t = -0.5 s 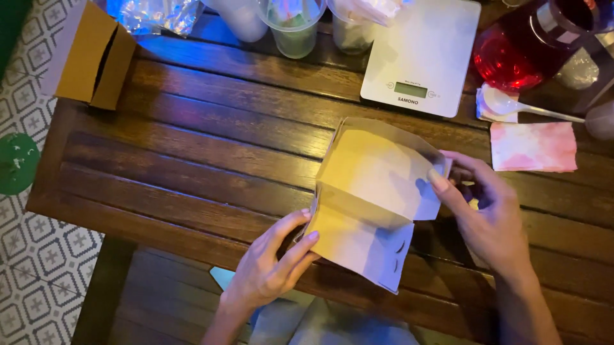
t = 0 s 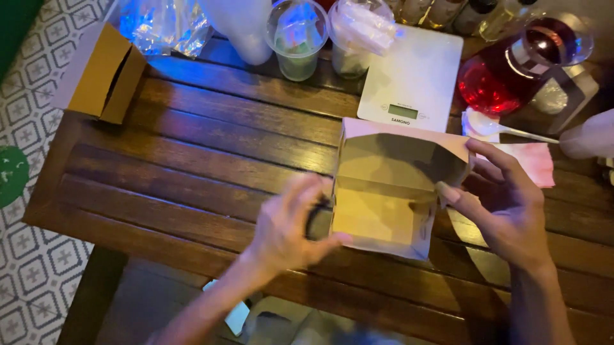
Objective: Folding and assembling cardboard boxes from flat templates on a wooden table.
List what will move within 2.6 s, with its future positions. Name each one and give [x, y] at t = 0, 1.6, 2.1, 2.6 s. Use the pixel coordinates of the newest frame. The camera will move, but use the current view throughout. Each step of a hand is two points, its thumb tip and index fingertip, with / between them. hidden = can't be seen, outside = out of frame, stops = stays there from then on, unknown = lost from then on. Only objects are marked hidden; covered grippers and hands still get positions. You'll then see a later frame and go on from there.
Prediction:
cardboard clamshell box: [395, 190] [385, 213] [337, 203] [133, 173]
left hand: [350, 239]/[324, 184] [314, 213]/[356, 189] [295, 249]/[294, 178] [144, 221]/[90, 199]
right hand: [446, 195]/[465, 147] [429, 277]/[406, 204] [377, 230]/[370, 179] unknown

